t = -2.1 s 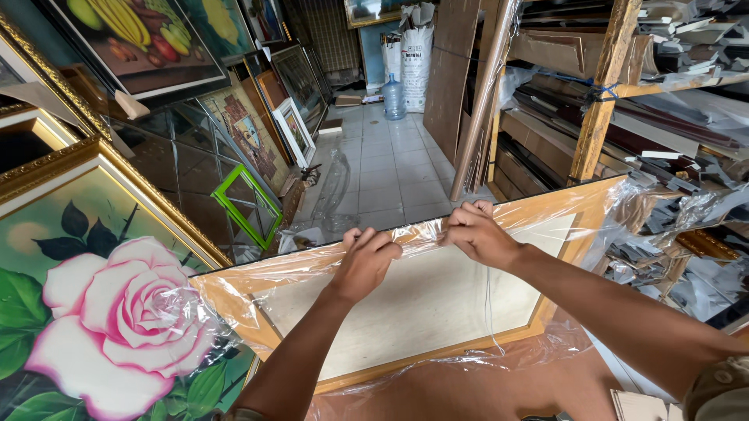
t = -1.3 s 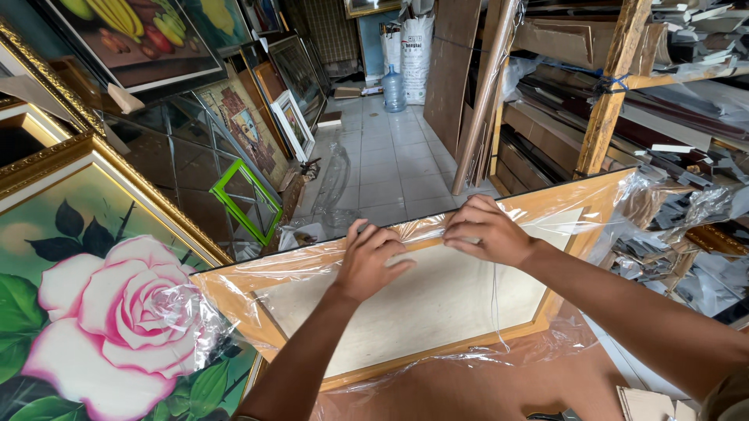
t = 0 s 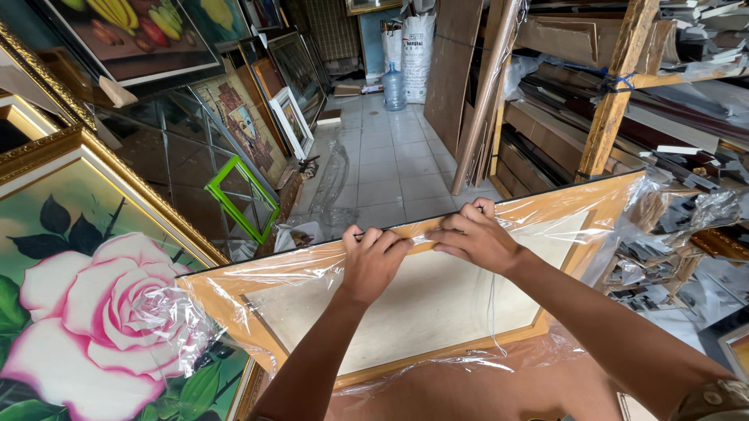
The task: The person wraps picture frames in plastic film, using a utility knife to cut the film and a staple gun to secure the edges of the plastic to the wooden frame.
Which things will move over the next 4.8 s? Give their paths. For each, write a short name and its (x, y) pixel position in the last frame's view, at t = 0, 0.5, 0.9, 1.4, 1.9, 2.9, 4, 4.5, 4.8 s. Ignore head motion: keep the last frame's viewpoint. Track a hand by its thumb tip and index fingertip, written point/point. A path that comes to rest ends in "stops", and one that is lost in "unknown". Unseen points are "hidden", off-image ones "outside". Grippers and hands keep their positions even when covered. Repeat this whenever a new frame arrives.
framed horse painting wrapped in clear film: (421, 292) (422, 286) (418, 283) (415, 287) (453, 364) (438, 315) (419, 268) (418, 265) (410, 272)
metal staple gun with yellow and black handle: hidden hidden hidden hidden hidden hidden outside outside (519, 307)
left hand: (412, 245)/(412, 249) (411, 238)/(402, 251) (421, 229)/(408, 240) (424, 236)/(398, 221) (461, 348)/(432, 345) (436, 277)/(411, 267) (409, 212)/(383, 198) (409, 211)/(380, 198) (410, 221)/(383, 210)
right hand: (427, 252)/(426, 240) (429, 239)/(431, 240) (421, 230)/(428, 228) (426, 237)/(433, 215) (475, 344)/(487, 331) (439, 273)/(446, 254) (574, 419)/outside (576, 396)/outside (502, 329)/(511, 314)

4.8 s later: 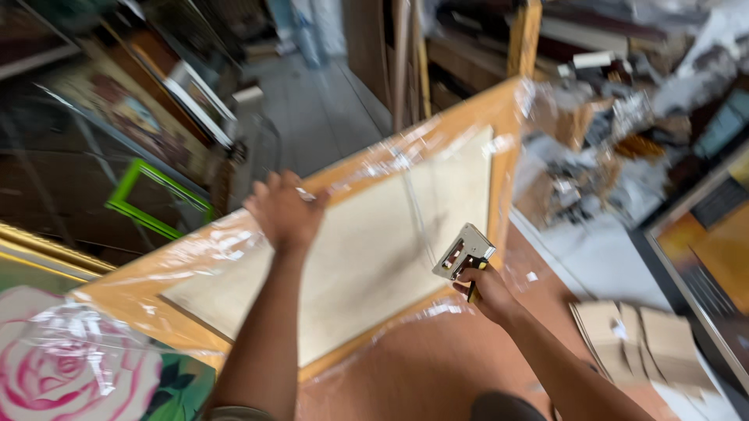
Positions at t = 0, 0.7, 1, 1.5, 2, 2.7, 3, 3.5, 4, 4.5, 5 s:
framed horse painting wrapped in clear film: (345, 251) (353, 249) (357, 250) (358, 245) (361, 248) (366, 242) (390, 282) (396, 295) (386, 299) (375, 308) (369, 314)
metal staple gun with yellow and black handle: (465, 256) (360, 205) (361, 206) (365, 224) (355, 209) (475, 318) (480, 281) (493, 284) (486, 340) (473, 385) (470, 387)
left hand: (331, 196)/(299, 191) (334, 201)/(304, 194) (334, 199)/(304, 192) (325, 202)/(306, 192) (330, 202)/(308, 192) (343, 207)/(316, 205) (394, 305)/(360, 300) (428, 336)/(396, 336) (411, 365)/(411, 364) outside/(455, 403) (440, 389)/(437, 386)
right hand: (451, 283)/(459, 264) (359, 229)/(369, 207) (356, 232)/(371, 212) (359, 251)/(368, 248) (343, 234)/(364, 206) (453, 310)/(464, 321) (510, 238)/(477, 257) (514, 256)/(483, 243) (491, 320)/(485, 322) (462, 374)/(464, 376) (471, 402)/(482, 392)

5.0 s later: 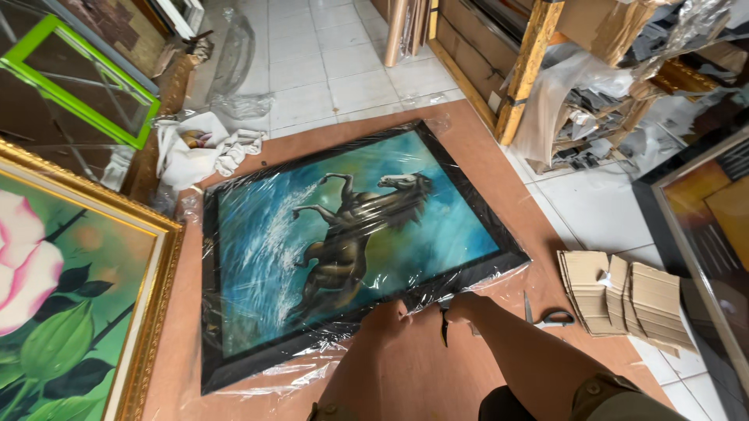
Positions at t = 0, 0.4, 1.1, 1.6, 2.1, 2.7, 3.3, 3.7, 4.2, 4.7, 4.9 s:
metal staple gun with yellow and black handle: (448, 320) (451, 344) (583, 328) (560, 294) (520, 299) (523, 297) (514, 299) (519, 304) (509, 298) (519, 307) (524, 307)
small strip of staples: (613, 351) (613, 351) (613, 351) (613, 351) (635, 339) (566, 302) (552, 311) hidden hidden hidden hidden
left hand: (417, 318)/(413, 316) (461, 283)/(452, 303) (591, 349)/(587, 325) (561, 311)/(560, 291) (511, 324)/(503, 309) (518, 312)/(525, 292) (512, 312)/(520, 295) (508, 314)/(517, 295) (490, 316)/(488, 289) (513, 320)/(511, 287) (519, 315)/(515, 286)
right hand: (448, 335)/(460, 326) (443, 358)/(465, 353) (616, 314)/(618, 330) (588, 280)/(581, 281) (587, 344)/(602, 335) (531, 291)/(527, 283) (528, 299)/(527, 297) (532, 302)/(530, 299) (568, 266)/(538, 296) (550, 269)/(521, 280) (554, 265)/(514, 293)

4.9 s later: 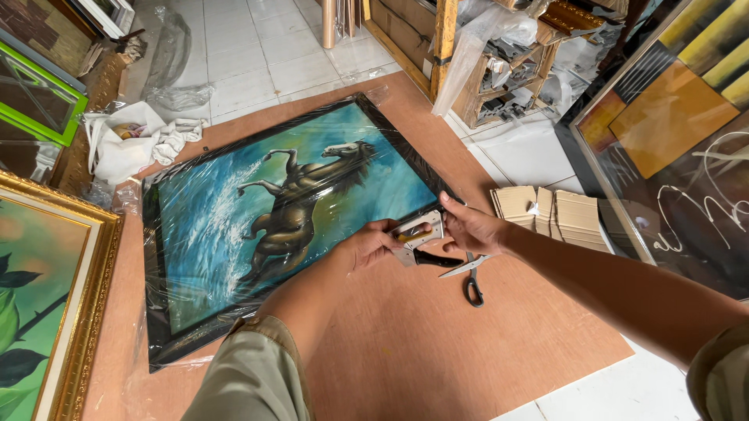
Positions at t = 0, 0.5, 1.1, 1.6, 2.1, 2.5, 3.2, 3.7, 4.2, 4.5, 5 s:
framed horse painting wrapped in clear film: (288, 218) (289, 215) (291, 216) (292, 213) (280, 210) (281, 199) (259, 124) (234, 106) (228, 102) (229, 103) (235, 103)
metal staple gun with yellow and black handle: (419, 239) (434, 258) (409, 306) (409, 306) (409, 306) (409, 306) hidden hidden hidden hidden hidden
left hand: (419, 251)/(418, 226) (353, 259)/(348, 245) (333, 283)/(334, 252) (333, 283)/(332, 250) (328, 277)/(319, 242) (311, 252)/(302, 228) (154, 91)/(190, 60) (124, 32)/outside outside outside outside
right hand: (430, 187)/(406, 226) (408, 249)/(411, 267) (355, 282)/(370, 289) (360, 234)/(364, 256) (353, 244)/(355, 263) (314, 223)/(309, 228) (206, 23)/(241, 71) outside outside outside outside

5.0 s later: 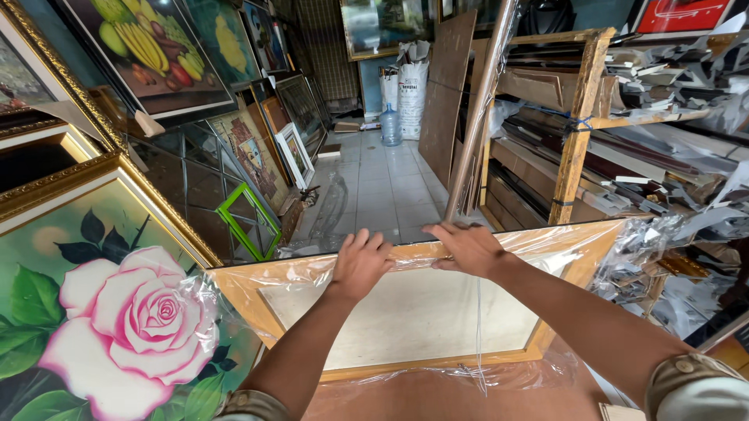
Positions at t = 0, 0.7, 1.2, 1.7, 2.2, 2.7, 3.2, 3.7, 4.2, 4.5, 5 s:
framed horse painting wrapped in clear film: (415, 306) (406, 311) (412, 298) (411, 296) (416, 303) (420, 305) (417, 305) (412, 307) (421, 317) (434, 326) (474, 416)
left hand: (409, 263)/(392, 251) (412, 267)/(405, 246) (408, 245)/(412, 245) (415, 255)/(421, 242) (407, 250)/(408, 250) (421, 260)/(411, 257) (419, 258)/(413, 255) (411, 247)/(404, 255) (431, 278)/(407, 261) (434, 289)/(420, 295) outside
right hand: (429, 273)/(420, 234) (440, 269)/(436, 239) (435, 241)/(431, 234) (429, 252)/(430, 256) (433, 248)/(438, 243) (437, 251)/(440, 248) (428, 255)/(431, 248) (426, 252)/(432, 251) (431, 255)/(438, 254) (447, 285)/(451, 280) outside

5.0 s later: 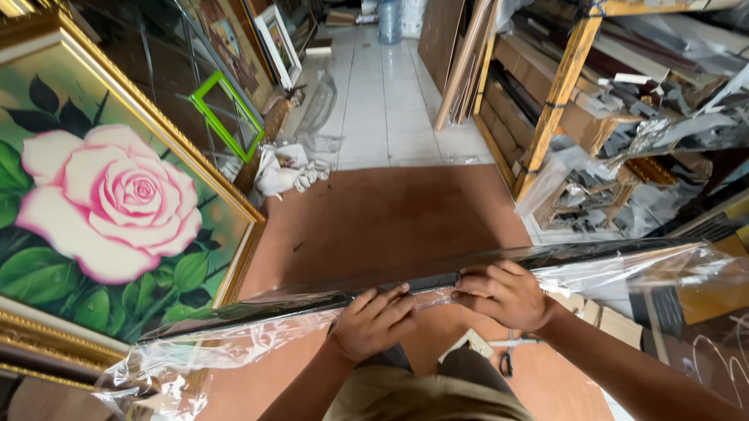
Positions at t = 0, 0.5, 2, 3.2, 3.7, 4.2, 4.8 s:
framed horse painting wrapped in clear film: (421, 287) (419, 314) (397, 189) (394, 176) (390, 167) (395, 177) (394, 166)
metal staple gun with yellow and black handle: (468, 347) (468, 347) (468, 347) (468, 347) (468, 347) (474, 344) (475, 331)
left hand: (417, 314)/(410, 321) (427, 370)/(420, 386) (387, 150)/(378, 153) (393, 121)/(373, 101) (385, 115)/(372, 101) (396, 110)/(378, 98) (392, 105)/(378, 86)
right hand: (459, 299)/(456, 299) (482, 357)/(465, 358) (407, 142)/(399, 139) (411, 133)/(401, 119) (469, 253)/(458, 268) (485, 339)/(519, 364) (477, 328)/(478, 330)

